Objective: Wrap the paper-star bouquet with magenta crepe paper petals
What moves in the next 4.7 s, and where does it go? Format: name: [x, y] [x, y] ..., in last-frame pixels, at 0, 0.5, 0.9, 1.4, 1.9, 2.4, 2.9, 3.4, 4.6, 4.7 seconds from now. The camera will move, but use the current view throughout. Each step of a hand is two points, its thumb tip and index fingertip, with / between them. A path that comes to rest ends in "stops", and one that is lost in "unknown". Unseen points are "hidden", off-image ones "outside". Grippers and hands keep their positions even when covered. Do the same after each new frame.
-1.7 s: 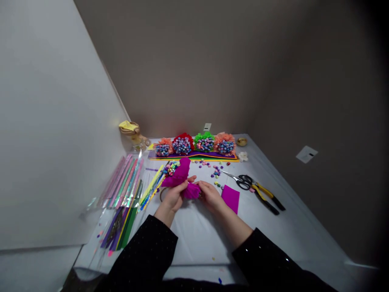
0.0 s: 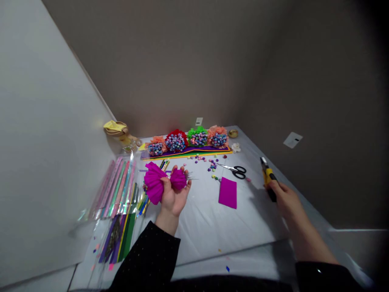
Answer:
paper-star bouquet wrapped in magenta crepe paper: [162, 180] [162, 179] [164, 180] [163, 181] [164, 182] [164, 183] [165, 185] [168, 186] stops
yellow and black pliers: [269, 178] [208, 199] [205, 194] [205, 193] [205, 193] [204, 194] [203, 193] [203, 195] [205, 191] [205, 191]
left hand: [163, 174]/[174, 167] [162, 170]/[176, 165] [164, 173]/[178, 168] [163, 174]/[175, 171] [165, 174]/[176, 173] [168, 173]/[177, 170] [171, 175]/[177, 168] [176, 175]/[181, 170] [177, 177]/[184, 170] [177, 177]/[184, 170]
right hand: [267, 180]/[262, 188] [200, 210]/[194, 195] [198, 207]/[193, 195] [201, 205]/[196, 196] [201, 205]/[195, 197] [200, 204]/[194, 197] [200, 204]/[194, 195] [199, 204]/[194, 198] [198, 197]/[198, 198] [198, 197]/[199, 198]

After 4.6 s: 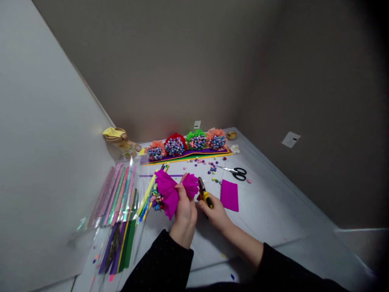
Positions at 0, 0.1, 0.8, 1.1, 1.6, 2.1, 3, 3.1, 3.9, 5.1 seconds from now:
paper-star bouquet wrapped in magenta crepe paper: [170, 192] [170, 192] [169, 192] [163, 190] [168, 189] [172, 192] [163, 187] [163, 188] [160, 189] [170, 208]
yellow and black pliers: [205, 195] [205, 194] [205, 196] [210, 198] [213, 211] [213, 211] [210, 205] [210, 204] [220, 203] [223, 210]
left hand: [176, 182]/[184, 174] [177, 181]/[184, 174] [175, 181]/[184, 174] [165, 180]/[171, 172] [173, 180]/[183, 172] [180, 183]/[187, 175] [166, 179]/[171, 174] [165, 179]/[168, 174] [163, 182]/[175, 171] [190, 211]/[195, 199]
right hand: [199, 202]/[199, 202] [198, 201]/[200, 203] [201, 204]/[198, 193] [205, 201]/[202, 195] [207, 186]/[207, 183] [205, 185]/[209, 193] [213, 207]/[215, 203] [216, 206]/[215, 201] [217, 223]/[212, 216] [231, 236]/[209, 212]

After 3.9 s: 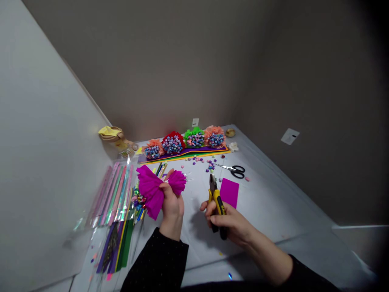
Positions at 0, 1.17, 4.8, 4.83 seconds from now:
paper-star bouquet wrapped in magenta crepe paper: [156, 189] [166, 208] [171, 185] [171, 185]
yellow and black pliers: [216, 203] [219, 210] [204, 189] [204, 189]
left hand: [159, 181]/[172, 170] [187, 211]/[192, 198] unknown
right hand: [214, 222]/[209, 215] [228, 235]/[206, 211] [199, 202]/[196, 182] [199, 202]/[196, 182]

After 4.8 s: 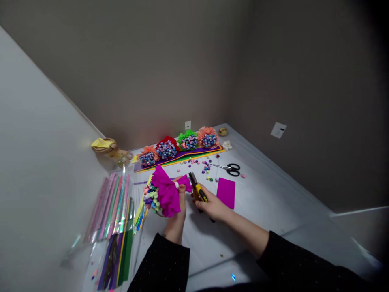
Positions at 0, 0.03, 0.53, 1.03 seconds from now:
right hand: [196, 205]/[192, 186] [196, 205]/[192, 185] [193, 199]/[195, 195] [197, 195]/[196, 192]

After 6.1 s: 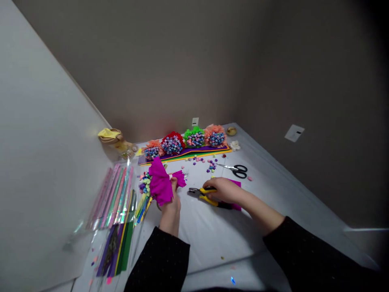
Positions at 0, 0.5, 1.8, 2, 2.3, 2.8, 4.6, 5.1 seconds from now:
paper-star bouquet wrapped in magenta crepe paper: hidden [168, 182] [169, 181] [171, 183] [168, 180] [173, 175] [199, 193] [205, 195]
right hand: [211, 195]/[205, 191] [197, 176]/[191, 176] [204, 175]/[204, 180] [206, 175]/[207, 180] [203, 175]/[204, 178] [204, 183]/[206, 186] [206, 179]/[209, 184] unknown

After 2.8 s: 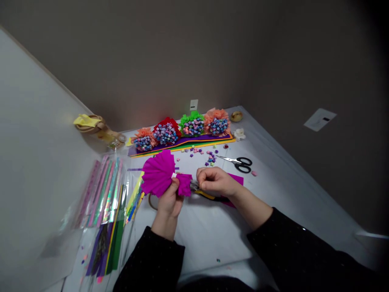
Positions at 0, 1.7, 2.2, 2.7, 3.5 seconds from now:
paper-star bouquet wrapped in magenta crepe paper: [163, 174] [194, 193] [201, 198] [160, 176] [162, 178]
right hand: [200, 185]/[203, 187] [203, 177]/[206, 183] unknown

